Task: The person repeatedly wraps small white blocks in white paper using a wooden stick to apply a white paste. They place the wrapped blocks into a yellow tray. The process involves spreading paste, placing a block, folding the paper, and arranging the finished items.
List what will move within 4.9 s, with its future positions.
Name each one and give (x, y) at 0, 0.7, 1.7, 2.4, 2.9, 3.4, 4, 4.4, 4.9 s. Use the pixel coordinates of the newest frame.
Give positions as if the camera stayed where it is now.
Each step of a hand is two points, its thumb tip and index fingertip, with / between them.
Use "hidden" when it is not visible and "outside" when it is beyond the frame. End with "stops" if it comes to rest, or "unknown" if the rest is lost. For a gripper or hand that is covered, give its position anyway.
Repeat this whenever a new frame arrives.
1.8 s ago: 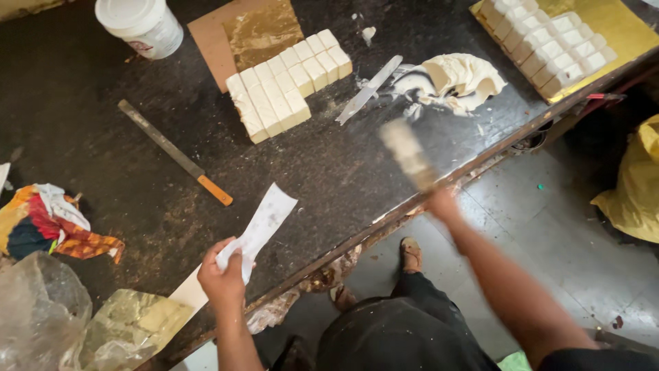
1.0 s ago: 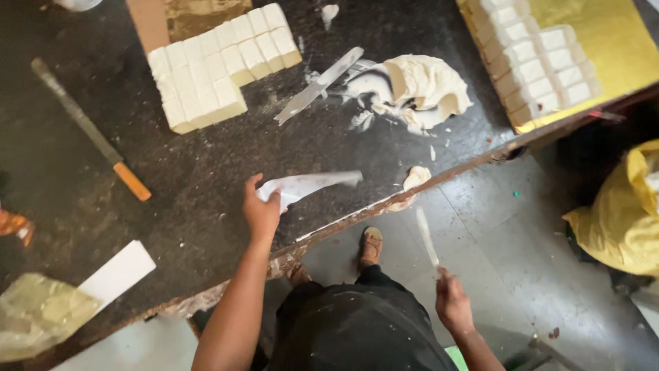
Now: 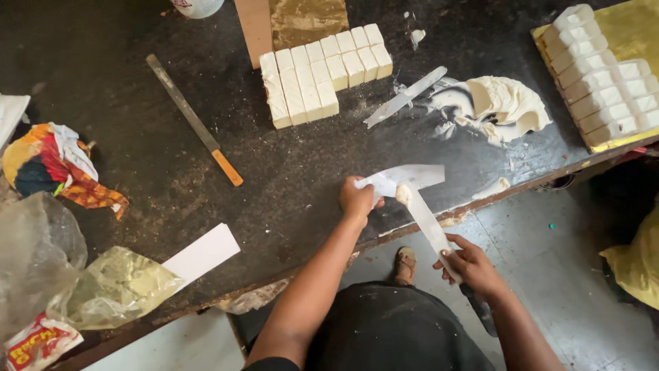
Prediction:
black-handled palette knife: (443, 250) (468, 205) (363, 241) (424, 206) (368, 236) (355, 241) (454, 192) (461, 169) (472, 195)
white paper strip: (399, 179) (394, 190) (384, 189) (384, 189) (385, 193) (384, 195) (384, 194) (380, 195) (377, 196)
left hand: (369, 189)/(367, 182) (360, 206)/(353, 195) (339, 213)/(339, 209) (339, 212)/(338, 208) (332, 205)/(325, 205) (330, 206)/(327, 205) (326, 205)/(322, 204) (327, 208)/(311, 171) (329, 204)/(317, 169)
right hand: (446, 252)/(439, 238) (455, 219)/(457, 196) (365, 258)/(366, 236) (427, 224)/(426, 203) (372, 257)/(372, 234) (359, 259)/(358, 237) (448, 207)/(451, 185) (421, 167)/(435, 148) (333, 127)/(345, 79)

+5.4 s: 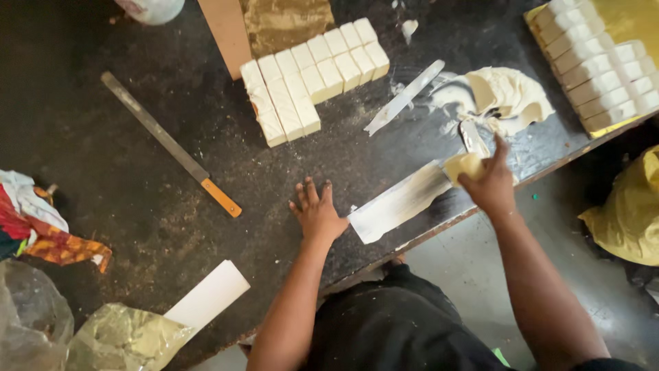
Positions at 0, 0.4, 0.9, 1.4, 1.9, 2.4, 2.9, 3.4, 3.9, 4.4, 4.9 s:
white paper strip: (402, 202) (405, 209) (406, 214) (393, 223) (378, 234) (367, 240) (351, 247) (420, 284) outside outside hidden
small white cake block: (463, 168) (450, 174) (434, 189) (414, 206) (389, 220) (372, 231) (351, 239) (410, 273) outside outside hidden
left hand: (349, 218)/(326, 180) (349, 218)/(326, 181) (348, 220)/(325, 180) (346, 220)/(323, 180) (343, 220)/(323, 180) (342, 219)/(323, 180) (317, 215)/(302, 192) (394, 270)/(365, 209) (626, 174)/(577, 129) (636, 148)/(591, 115) (540, 110)/(515, 106)
right hand: (462, 175)/(501, 132) (442, 179)/(473, 139) (416, 200)/(444, 181) (401, 214)/(423, 192) (378, 225)/(399, 205) (372, 232)/(387, 208) (353, 238)/(366, 220) (399, 271)/(415, 214) outside (624, 20)/outside (536, 172)/(519, 140)

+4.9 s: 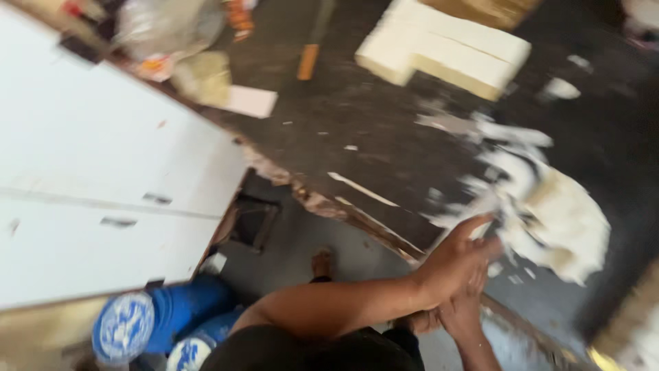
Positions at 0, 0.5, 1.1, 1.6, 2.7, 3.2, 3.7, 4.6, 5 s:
black-handled palette knife: (400, 278) (400, 278) (400, 278) (400, 278) (400, 278) (439, 292) (374, 235) (319, 237) (412, 320)
white paper strip: (247, 101) (247, 101) (245, 120) (235, 130) (341, 167) (345, 144) (327, 115) (347, 106) (392, 174)
left hand: (478, 253)/(487, 245) (204, 129)/(199, 120) (204, 118)/(204, 105) (205, 118)/(193, 86) (274, 143)/(285, 124) (307, 144)/(311, 126) (296, 118)/(294, 113) (301, 116)/(309, 110) (360, 178)/(365, 163)
right hand: (414, 277)/(429, 242) (239, 128)/(241, 109) (246, 120)/(253, 97) (246, 118)/(250, 113) (377, 175)/(385, 173) (420, 313)/(444, 307) (354, 264)/(366, 262) (319, 262)/(334, 232) (399, 335)/(418, 316)

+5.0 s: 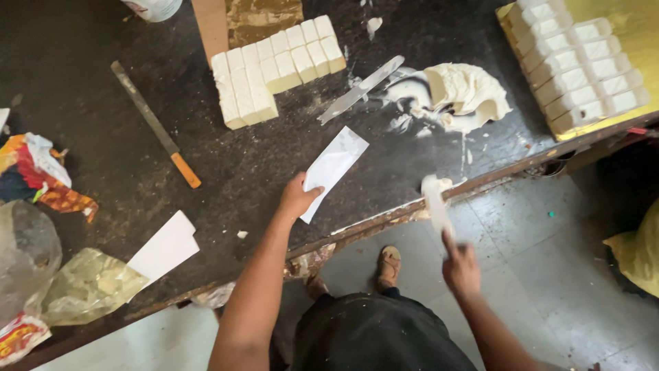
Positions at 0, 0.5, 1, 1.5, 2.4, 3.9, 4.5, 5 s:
black-handled palette knife: (448, 235) (446, 254) (411, 191) (382, 187) (389, 182) (435, 161) stops
white paper strip: (332, 170) (346, 165) (343, 170) (335, 171) (326, 177) (333, 181) (336, 174) (339, 174)
small white cake block: (264, 105) (264, 105) (264, 105) (264, 105) (264, 105) (264, 105) (298, 103) (374, 137)
left hand: (320, 189)/(312, 178) (332, 196)/(334, 181) (326, 201)/(327, 188) (312, 206)/(308, 197) (293, 215)/(289, 216) (285, 196)/(275, 163) (291, 193)/(277, 161) (292, 193)/(280, 161)
right hand: (451, 256)/(448, 230) (444, 252)/(444, 228) (411, 202)/(411, 181) (390, 207)/(390, 188) (397, 193)/(398, 176) (332, 148)/(339, 107) (310, 119)/(330, 77) (383, 150)/(402, 110)

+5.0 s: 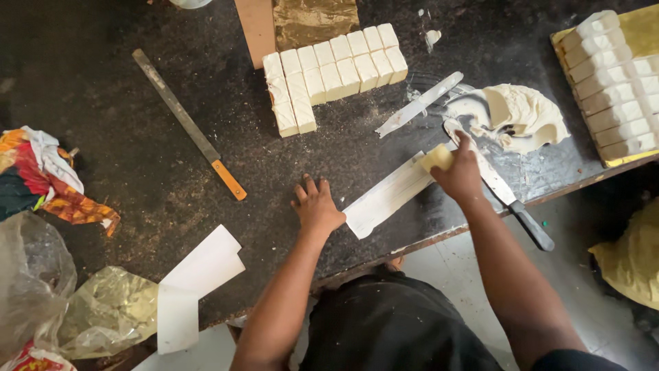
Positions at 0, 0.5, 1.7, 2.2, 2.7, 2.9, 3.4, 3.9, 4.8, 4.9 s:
white paper strip: (389, 195) (396, 203) (371, 225) (356, 231) (356, 246) (442, 242) outside outside outside outside
small white cake block: (438, 160) (427, 176) (384, 210) (359, 225) (356, 242) (434, 241) outside outside outside outside
left hand: (337, 215)/(321, 179) (343, 215)/(325, 175) (341, 218)/(324, 179) (335, 214)/(322, 176) (360, 245)/(332, 208) (410, 260)/(390, 192) (563, 190)/(517, 153) (427, 208)/(396, 190) (610, 46)/(575, 48) (594, 47)/(565, 46)
right hand: (435, 170)/(459, 129) (419, 188)/(441, 164) (384, 211)/(402, 187) (373, 217)/(379, 203) (358, 259)/(378, 207) (422, 260)/(421, 204) outside (615, 50)/(627, 10) outside/(576, 35) outside/(575, 12)

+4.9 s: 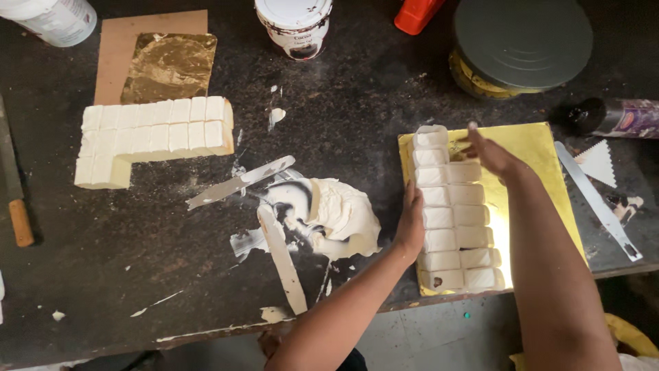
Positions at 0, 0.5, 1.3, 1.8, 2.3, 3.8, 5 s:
white paper strip: outside outside outside outside outside outside (165, 236)
small stack of white paper strips: outside outside outside outside outside outside (4, 267)
left hand: (415, 190)/(414, 175) (431, 176)/(429, 166) (258, 257)/(247, 242) outside outside outside (127, 257)/(124, 235)
right hand: (470, 125)/(456, 140) (446, 119)/(442, 140) (281, 212)/(279, 181) (67, 224)/(74, 199) (73, 235)/(82, 228) (30, 260)/(12, 234) (246, 226)/(252, 215)

